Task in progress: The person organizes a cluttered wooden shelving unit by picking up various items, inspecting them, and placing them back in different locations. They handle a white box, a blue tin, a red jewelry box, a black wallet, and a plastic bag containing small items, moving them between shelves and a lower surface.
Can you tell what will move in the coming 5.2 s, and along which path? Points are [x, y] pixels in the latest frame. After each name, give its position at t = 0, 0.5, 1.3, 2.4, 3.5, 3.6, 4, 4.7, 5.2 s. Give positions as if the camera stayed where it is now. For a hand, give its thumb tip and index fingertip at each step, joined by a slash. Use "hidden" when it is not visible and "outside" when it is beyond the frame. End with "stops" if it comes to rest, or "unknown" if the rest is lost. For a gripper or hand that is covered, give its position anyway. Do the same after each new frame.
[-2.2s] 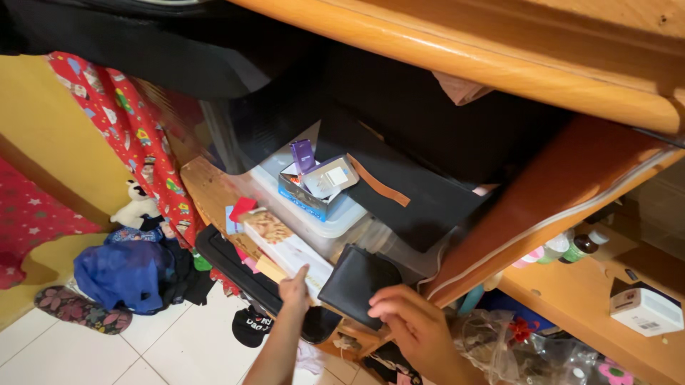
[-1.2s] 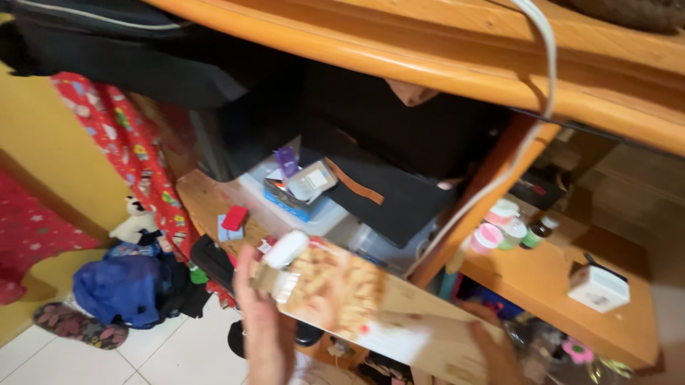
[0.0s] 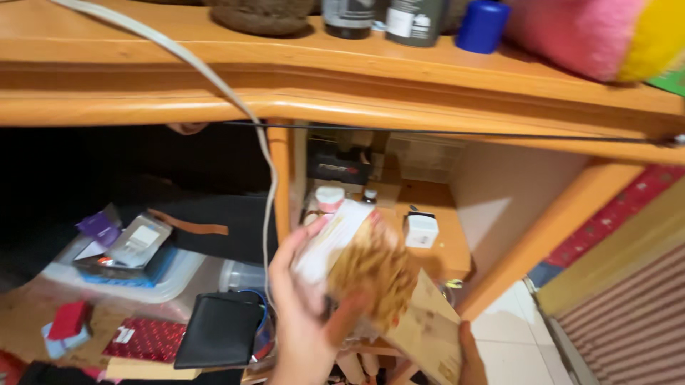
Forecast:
long Nova hair curler box: [385, 291] [448, 225] [451, 137] hidden hidden hidden hidden hidden hidden
small black and white box: [421, 230] [421, 230] [421, 230] [421, 230] [361, 239] [357, 246] [355, 230] [345, 224] [345, 224]
black wallet: [218, 329] [218, 329] [218, 329] [218, 329] [218, 329] [218, 329] [218, 329] [189, 344] [167, 339]
blue and red round tin: [257, 321] [257, 321] [257, 321] [257, 321] [257, 321] [257, 321] [257, 321] [257, 321] [244, 313]
left hand: [366, 286]/[320, 226] [436, 186]/[431, 178] [407, 103]/[408, 103] [388, 81]/[383, 75] [376, 260]/[350, 229] [367, 260]/[339, 233] [354, 295]/[352, 273] [169, 363]/[174, 361] [154, 355]/[134, 371]
right hand: [468, 320]/[436, 300] [485, 302]/[465, 278] [504, 185]/[490, 164] [438, 125]/[449, 105] [365, 267]/[375, 248] [369, 259]/[370, 248] [352, 259]/[349, 247] [249, 332]/[241, 329] [247, 336]/[243, 322]

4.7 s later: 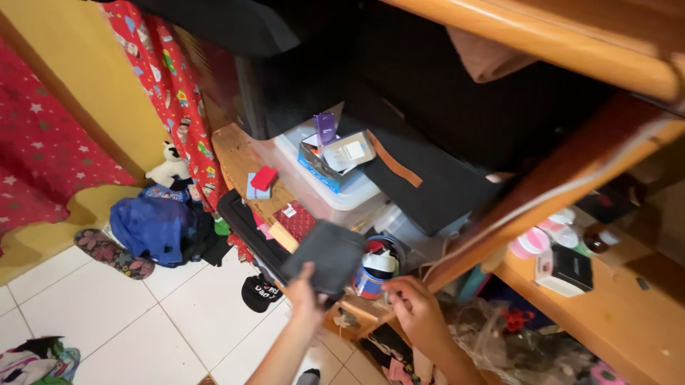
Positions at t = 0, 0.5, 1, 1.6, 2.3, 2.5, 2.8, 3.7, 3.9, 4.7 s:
black wallet: [324, 259] [301, 238] [299, 246] stops
blue and red round tin: [378, 267] [374, 265] [370, 276] [368, 275] [382, 270] [384, 275] [379, 275] [380, 283] [379, 282] [412, 295]
white and black plug-in device: [379, 262] [379, 262] [379, 262] [367, 273] [379, 284] [382, 276] [485, 245] [451, 284] [467, 268] [529, 293]
left hand: [308, 264]/[309, 264] [291, 245]/[272, 246] [285, 244]/[284, 264] [318, 253]/[349, 257] [336, 254]/[362, 256] [335, 255]/[364, 257] [335, 252]/[368, 253] [361, 254]/[404, 251] [360, 254]/[406, 253] [362, 267]/[393, 280]
right hand: [393, 296]/[388, 288] [374, 290]/[376, 276] [378, 306]/[374, 300] [392, 324]/[383, 309] [407, 316]/[370, 265] [400, 301]/[378, 271] [518, 291]/[530, 227] [487, 324]/[531, 281] [504, 304]/[547, 269] [556, 319]/[580, 294]

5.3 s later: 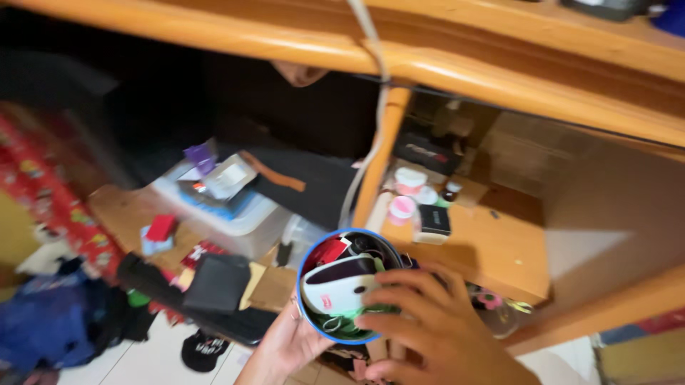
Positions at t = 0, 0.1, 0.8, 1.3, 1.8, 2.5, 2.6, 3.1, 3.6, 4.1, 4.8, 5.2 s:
blue and red round tin: [351, 286] [409, 281] [623, 294] [629, 242] [598, 192] [587, 201] [591, 199] [625, 175] outside stops
white and black plug-in device: [340, 284] [378, 284] [612, 294] [583, 252] [579, 204] [577, 170] [579, 167] [587, 157] [594, 147] [594, 147] hidden hidden
plastic-wrapped glass mug with pink label: [490, 310] [490, 310] [490, 310] [490, 310] [490, 310] [490, 310] [490, 310] [490, 310] [490, 310] [554, 339] outside [672, 338]
left hand: [300, 275]/[342, 283] [322, 274]/[366, 288] [540, 271]/[560, 242] [487, 244]/[489, 233] [518, 187]/[511, 185] [540, 223]/[533, 193] [544, 220]/[525, 174] [575, 199]/[521, 147] [447, 317]/[452, 303] [439, 374]/[417, 315] outside/[467, 342] [468, 307]/[471, 281]
right hand: [376, 363]/[371, 321] [396, 363]/[401, 330] [579, 340]/[619, 334] [550, 291]/[584, 283] [553, 204]/[586, 195] [522, 302]/[515, 287] [521, 305]/[513, 290] [546, 332]/[539, 323] [484, 364]/[494, 345] [471, 325]/[475, 309] [539, 340]/[570, 284] [570, 242]/[576, 211]

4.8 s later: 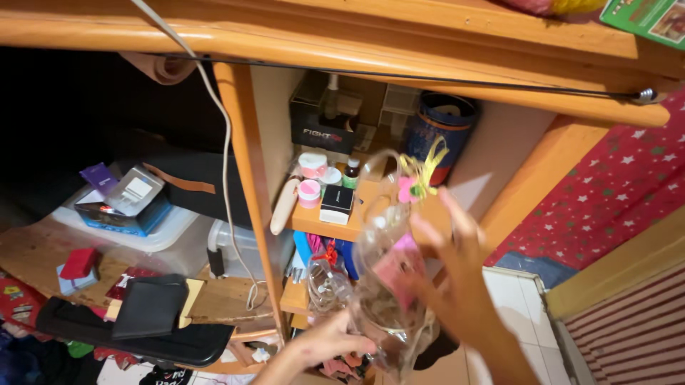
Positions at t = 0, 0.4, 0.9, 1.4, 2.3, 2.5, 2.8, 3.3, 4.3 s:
plastic-wrapped glass mug with pink label: [396, 273] [407, 230] [424, 176] [438, 178] [453, 173] [452, 171] [456, 169] [457, 166] [459, 160]
left hand: [372, 351]/[379, 307] [359, 271]/[370, 248] [392, 201]/[381, 153] [409, 162]/[405, 122] [455, 177]/[463, 141] [456, 169]/[459, 118] [442, 204]/[410, 152] [443, 204]/[416, 180] [326, 318]/[315, 293]
right hand: [399, 281]/[412, 225] [418, 189]/[419, 161] [459, 131]/[472, 113] [411, 208]/[444, 174] [393, 231]/[432, 196] [394, 231]/[429, 199] [391, 257]/[408, 226] [387, 257]/[409, 224] [352, 263]/[348, 261]

